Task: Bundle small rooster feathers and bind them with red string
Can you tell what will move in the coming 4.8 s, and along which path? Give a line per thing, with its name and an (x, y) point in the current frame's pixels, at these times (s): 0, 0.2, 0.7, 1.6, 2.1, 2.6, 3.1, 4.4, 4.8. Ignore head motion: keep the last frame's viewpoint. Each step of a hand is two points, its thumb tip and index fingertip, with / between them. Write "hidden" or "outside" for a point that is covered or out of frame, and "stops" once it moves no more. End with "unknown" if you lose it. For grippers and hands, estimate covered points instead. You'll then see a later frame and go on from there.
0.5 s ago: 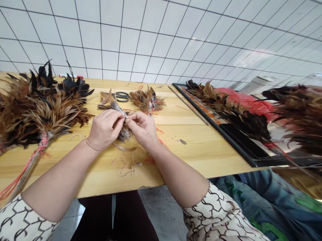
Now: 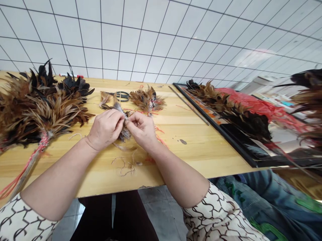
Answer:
small grey-brown feather bundle: (117, 107) (117, 107) (118, 107) (117, 108) (117, 107) (122, 105) (125, 104) stops

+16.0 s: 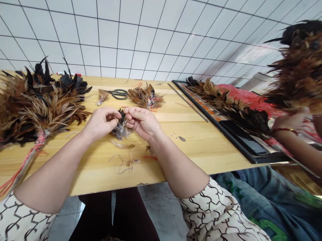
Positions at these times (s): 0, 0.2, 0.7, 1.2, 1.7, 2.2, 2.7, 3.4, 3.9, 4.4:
short white string: (125, 119) (124, 121) (123, 115) (122, 116) (121, 118) (121, 119) (120, 116) (120, 118) (122, 118) (122, 112)
left hand: (118, 121)/(121, 121) (124, 122)/(125, 122) (122, 119)/(120, 120) (122, 121)/(120, 122) (119, 120)/(118, 119) (120, 121)/(118, 120) (116, 117)/(114, 115) (114, 121)/(114, 113) (123, 120)/(120, 120) (117, 111)/(110, 111)
right hand: (124, 108)/(126, 113) (124, 108)/(126, 112) (125, 110)/(130, 111) (120, 117)/(123, 119) (122, 116)/(124, 118) (121, 118)/(122, 119) (122, 118)/(125, 119) (124, 118)/(128, 117) (122, 119)/(127, 118) (130, 113)/(135, 112)

